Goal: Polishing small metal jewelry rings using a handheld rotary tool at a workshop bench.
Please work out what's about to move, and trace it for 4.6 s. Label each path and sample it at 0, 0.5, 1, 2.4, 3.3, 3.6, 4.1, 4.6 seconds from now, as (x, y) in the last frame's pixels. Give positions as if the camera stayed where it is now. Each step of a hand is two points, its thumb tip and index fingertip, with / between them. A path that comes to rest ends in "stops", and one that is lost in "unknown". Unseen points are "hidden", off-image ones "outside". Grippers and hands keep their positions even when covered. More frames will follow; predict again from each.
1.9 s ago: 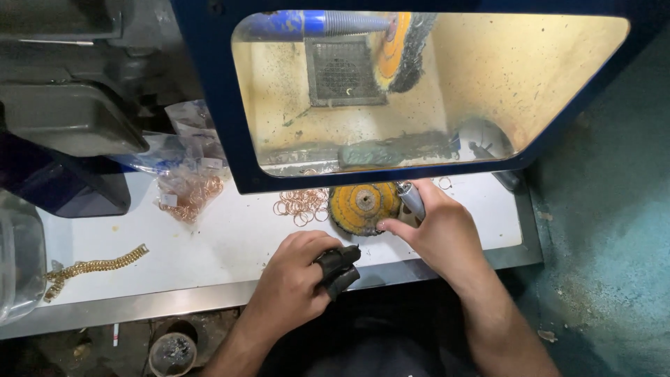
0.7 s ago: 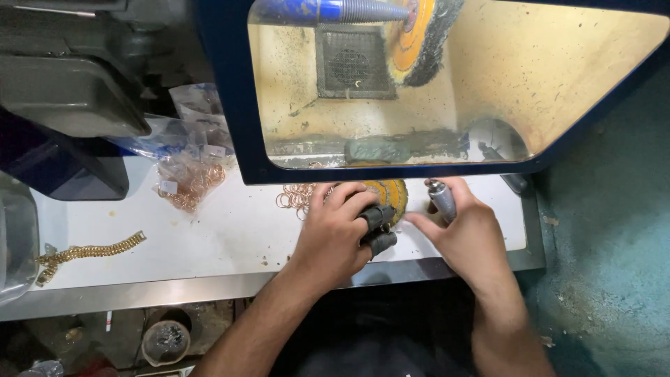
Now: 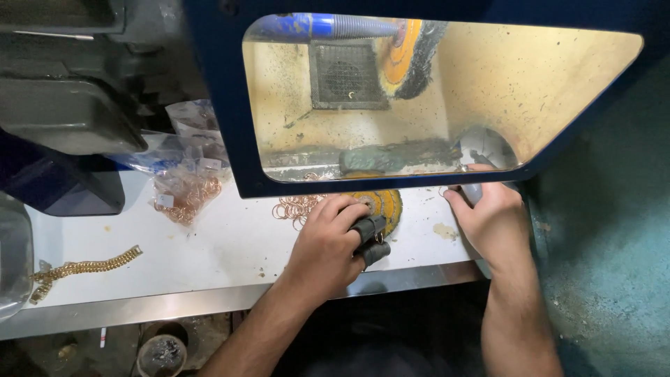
grey handheld rotary tool: (472, 191) (455, 203) (444, 210) (417, 214) (412, 217) (410, 218) (414, 222) (408, 223)
right hand: (452, 191)/(464, 177) (425, 213)/(445, 187) (418, 214)/(428, 195) (390, 226)/(397, 194) (390, 229)/(396, 195) (394, 237)/(395, 201) (394, 236)/(400, 204) (388, 232)/(398, 204)

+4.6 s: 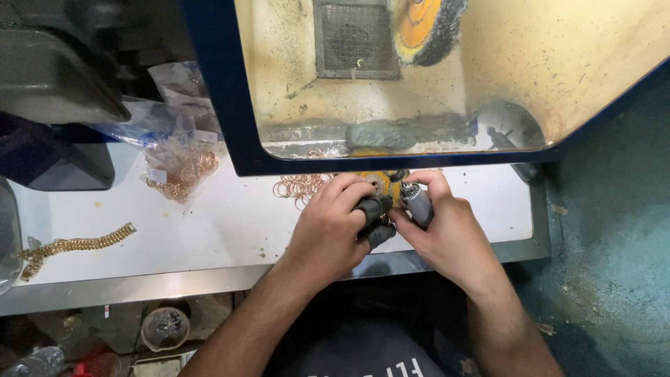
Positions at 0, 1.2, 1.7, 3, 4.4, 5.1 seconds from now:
grey handheld rotary tool: (418, 204) (424, 201) (431, 192) (436, 193) (440, 222) (426, 221)
left hand: (357, 228)/(366, 214) (360, 227)/(368, 212) (378, 223)/(372, 208) (385, 223)/(372, 207) (374, 223)/(373, 214) (366, 224)/(371, 217)
right hand: (396, 213)/(407, 184) (400, 216)/(411, 182) (398, 217)/(424, 174) (397, 219)/(443, 173) (414, 225)/(431, 205) (403, 228)/(413, 206)

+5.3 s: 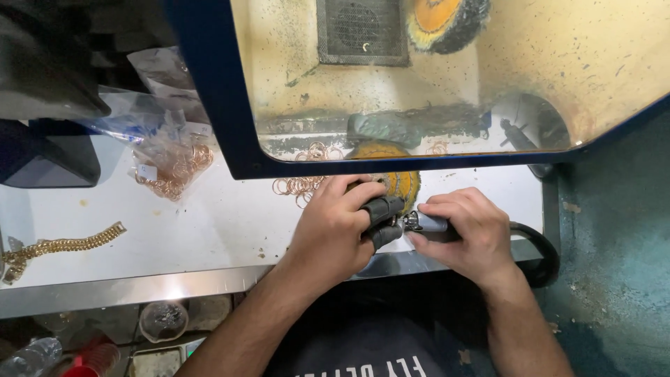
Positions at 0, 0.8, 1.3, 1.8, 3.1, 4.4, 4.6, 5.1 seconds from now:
left hand: (365, 227)/(375, 218) (377, 227)/(378, 214) (381, 227)/(379, 215) (375, 225)/(377, 216) (385, 230)/(379, 215) (387, 230)/(380, 217) (388, 231)/(381, 215) (392, 232)/(379, 215)

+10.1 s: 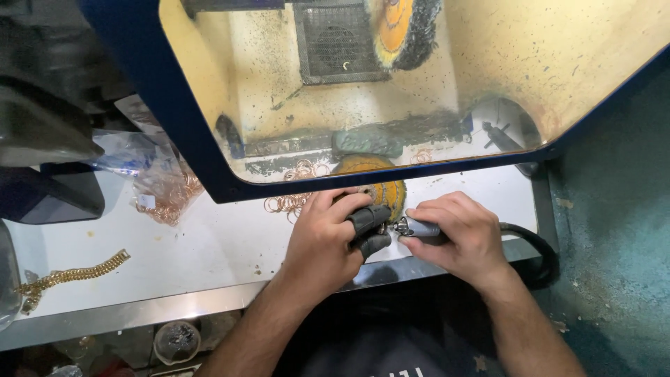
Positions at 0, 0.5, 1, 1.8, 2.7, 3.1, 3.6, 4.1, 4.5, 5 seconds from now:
grey handheld rotary tool: (423, 228) (423, 226) (427, 228) (476, 210) (474, 206) (474, 206) (478, 207) (471, 171) (462, 169) (468, 174)
left hand: (389, 240)/(369, 223) (376, 236)/(367, 225) (374, 235)/(366, 225) (389, 238)/(371, 216) (393, 242)/(366, 212) (289, 219)/(281, 218) (291, 226)/(260, 204) (326, 264)/(314, 236) stops
right hand: (402, 235)/(409, 212) (402, 233)/(408, 210) (405, 230)/(412, 212) (453, 203)/(474, 192) (454, 200)/(471, 188) (449, 202)/(471, 188) (451, 200)/(474, 186) (444, 168)/(460, 137) (438, 171)/(450, 137) (445, 183)/(462, 149)

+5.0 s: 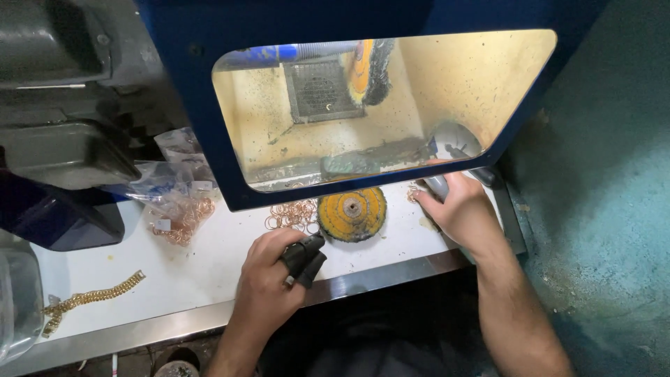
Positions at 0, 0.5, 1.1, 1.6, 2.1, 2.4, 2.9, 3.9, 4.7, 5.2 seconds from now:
grey handheld rotary tool: (437, 186) (449, 188) (433, 193) (436, 196) (389, 208) (393, 209) (397, 215) (398, 209) (398, 204) (419, 201)
small copper ring: hidden (410, 196) (410, 196) (411, 197) hidden hidden hidden (363, 235) stops
left hand: (320, 264)/(308, 239) (322, 265)/(309, 240) (322, 263)/(309, 240) (322, 263)/(309, 240) (358, 265)/(331, 231) (368, 241)/(354, 232) (343, 249)/(349, 235) (369, 244)/(356, 237) (368, 244)/(355, 223) (368, 244)/(356, 228)
right hand: (419, 195)/(429, 167) (431, 189)/(443, 187) (411, 203)/(430, 190) (413, 206)/(422, 195) (361, 235)/(376, 196) (368, 228)/(382, 189) (374, 234)/(382, 200) (370, 229)/(385, 198) (371, 229)/(395, 203) (388, 210)/(413, 197)

